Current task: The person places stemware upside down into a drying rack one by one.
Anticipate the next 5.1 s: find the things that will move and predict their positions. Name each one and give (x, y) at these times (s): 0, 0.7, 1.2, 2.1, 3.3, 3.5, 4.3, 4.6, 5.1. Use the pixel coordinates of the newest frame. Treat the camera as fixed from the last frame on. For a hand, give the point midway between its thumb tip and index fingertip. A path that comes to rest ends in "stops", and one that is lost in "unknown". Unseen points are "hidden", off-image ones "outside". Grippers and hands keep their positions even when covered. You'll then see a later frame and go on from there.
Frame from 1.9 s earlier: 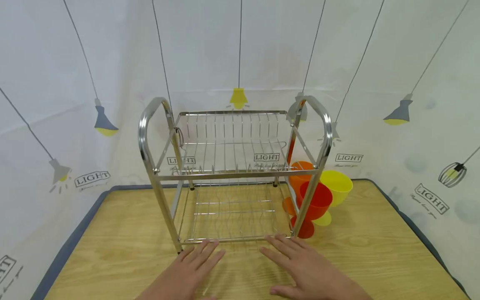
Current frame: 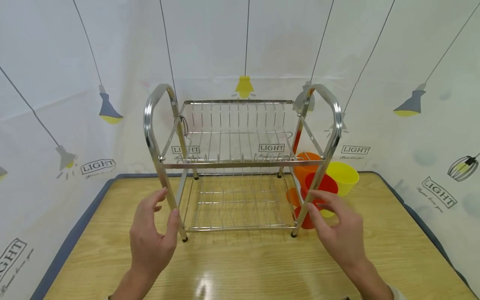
red plastic goblet: (317, 193) (317, 193) (317, 193) (317, 196) (331, 200) (333, 204) (327, 207) (319, 206) (306, 209)
left hand: (174, 196) (165, 183) (174, 181) (172, 181) stops
right hand: (306, 197) (329, 185) (327, 186) (320, 188) (338, 188) (341, 190) (337, 196) (328, 194) (316, 195)

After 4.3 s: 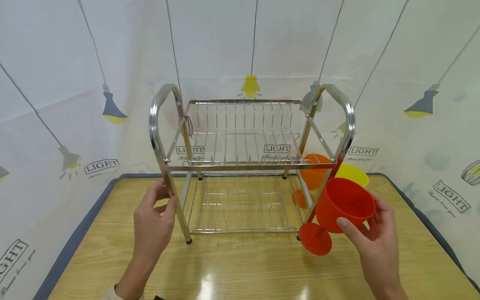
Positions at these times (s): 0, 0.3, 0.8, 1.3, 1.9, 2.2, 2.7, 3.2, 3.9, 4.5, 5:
red plastic goblet: (339, 212) (331, 211) (317, 215) (301, 212) (279, 208) (278, 208) (267, 215) (262, 220) (255, 222) stops
left hand: (178, 186) (178, 187) (177, 186) (167, 191) (209, 197) (219, 201) (231, 209) (245, 212) (249, 209) (250, 214) (253, 220)
right hand: (347, 200) (338, 197) (325, 199) (308, 196) (287, 202) (283, 205) (270, 218) (265, 224) (266, 226) (275, 228) (266, 220)

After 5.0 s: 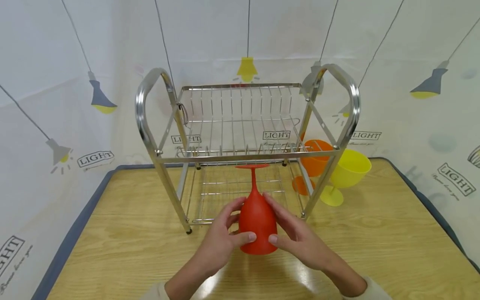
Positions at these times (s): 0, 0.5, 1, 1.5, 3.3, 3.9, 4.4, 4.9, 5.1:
red plastic goblet: (257, 216) (263, 214) (263, 216) (265, 217) hidden (294, 98) (288, 106) stops
left hand: (253, 211) (260, 217) (260, 219) (256, 220) (172, 178) stops

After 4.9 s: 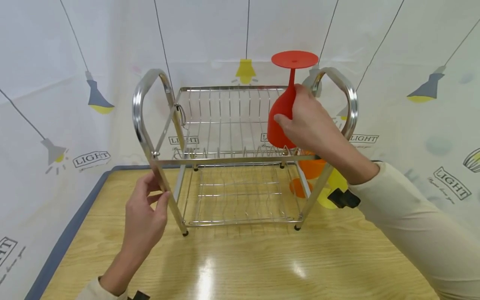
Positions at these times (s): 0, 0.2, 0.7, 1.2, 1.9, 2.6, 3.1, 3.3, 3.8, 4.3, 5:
yellow plastic goblet: (335, 182) (335, 182) (335, 182) (335, 182) (335, 182) (335, 182) (335, 182) (335, 182) (335, 182) (335, 182) (334, 171)
right hand: (283, 105) (283, 106) (288, 105) (295, 108) (322, 124) (343, 144) (344, 157) (347, 162) (355, 168) (342, 172) (343, 169)

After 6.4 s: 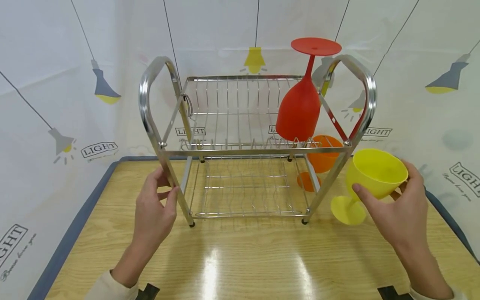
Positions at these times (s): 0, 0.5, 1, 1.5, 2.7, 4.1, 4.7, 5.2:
yellow plastic goblet: (370, 182) (366, 188) (354, 191) (317, 193) (275, 201) (262, 213) stops
left hand: (178, 177) (178, 179) (178, 179) (178, 179) (221, 186) (250, 197) (254, 204) (257, 208)
right hand: (368, 171) (365, 180) (353, 184) (319, 187) (276, 197) (267, 215) (266, 217) (266, 208)

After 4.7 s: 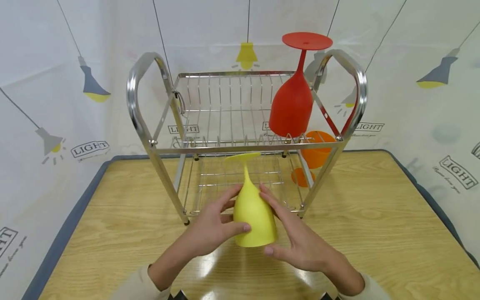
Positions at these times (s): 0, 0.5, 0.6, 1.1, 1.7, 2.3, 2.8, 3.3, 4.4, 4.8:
yellow plastic goblet: (252, 210) (253, 207) (253, 206) (254, 204) (257, 202) (265, 209) (271, 195) (277, 152) (250, 86) (249, 91)
left hand: (248, 201) (251, 206) (251, 206) (252, 206) (246, 206) (211, 192) (184, 187) (167, 180) (171, 174) (172, 175)
right hand: (260, 214) (260, 205) (259, 202) (254, 199) (259, 199) (266, 208) (269, 196) (280, 156) (249, 87) (247, 89)

